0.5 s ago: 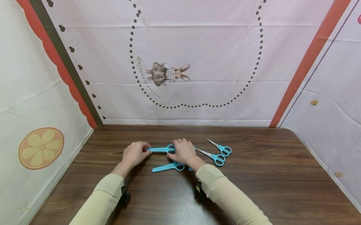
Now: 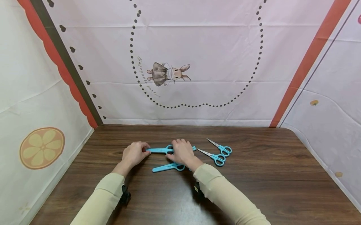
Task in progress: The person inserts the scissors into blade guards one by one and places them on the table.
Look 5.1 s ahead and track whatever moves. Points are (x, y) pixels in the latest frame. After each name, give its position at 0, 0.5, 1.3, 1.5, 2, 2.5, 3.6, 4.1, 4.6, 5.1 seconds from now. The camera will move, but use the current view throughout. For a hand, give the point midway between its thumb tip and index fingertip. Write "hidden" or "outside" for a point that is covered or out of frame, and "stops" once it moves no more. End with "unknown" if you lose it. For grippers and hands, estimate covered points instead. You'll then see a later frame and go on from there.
left hand: (148, 151) (148, 152) (147, 152) (147, 152) (146, 152) (143, 152) (149, 154) (151, 156) (156, 156) (165, 154)
right hand: (167, 151) (167, 151) (167, 151) (167, 151) (167, 149) (169, 148) (172, 154) (180, 153) (188, 151) (198, 148)

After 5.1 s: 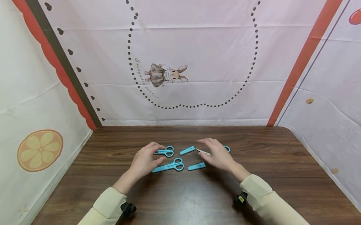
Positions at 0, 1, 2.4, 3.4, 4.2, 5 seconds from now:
blue-handled scissors: (205, 153) (205, 153) (212, 157) (212, 159) (213, 163) (213, 163)
left hand: (163, 154) (180, 158) (191, 166) (190, 169) (189, 171) (188, 174)
right hand: (197, 147) (211, 152) (213, 159) (214, 162) (218, 163) (218, 163)

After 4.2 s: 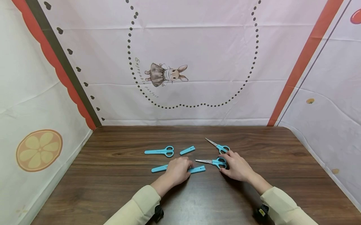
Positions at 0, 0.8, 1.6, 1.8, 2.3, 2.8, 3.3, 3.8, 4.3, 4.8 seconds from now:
blue-handled scissors: (214, 162) (214, 163) (215, 163) (216, 163) (218, 162) (218, 162) (217, 161) (214, 158) (210, 156) (208, 157)
blue blade guard: (197, 169) (195, 170) (195, 171) (194, 171) (193, 170) (191, 168) (188, 164) (183, 162) stops
left hand: (189, 171) (189, 174) (188, 174) (187, 173) (186, 172) (184, 170) (181, 166) (176, 163) stops
right hand: (218, 163) (218, 163) (219, 161) (220, 161) (222, 161) (223, 161) (220, 160) (217, 157) (214, 156) (211, 156)

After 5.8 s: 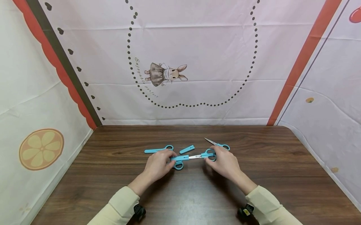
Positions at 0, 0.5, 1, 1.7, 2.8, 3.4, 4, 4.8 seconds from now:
right hand: (206, 154) (204, 155) (202, 155) (201, 154) (200, 154) stops

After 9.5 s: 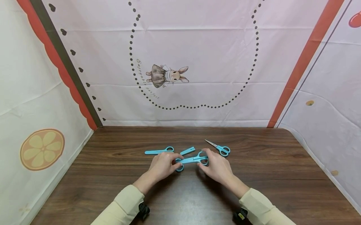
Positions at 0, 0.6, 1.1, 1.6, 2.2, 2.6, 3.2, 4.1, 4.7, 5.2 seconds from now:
blue-handled scissors: (196, 159) (196, 159) (198, 158) (201, 158) (203, 158) (204, 158) (207, 160) (209, 161) stops
blue blade guard: (187, 161) (187, 160) (189, 158) (191, 158) (193, 159) (195, 160) (197, 161) (200, 162) stops
left hand: (181, 162) (180, 161) (182, 160) (185, 160) (187, 160) (188, 161) (191, 162) (193, 163) stops
right hand: (198, 158) (199, 158) (201, 157) (204, 157) (206, 157) (207, 158) (210, 160) (213, 160) stops

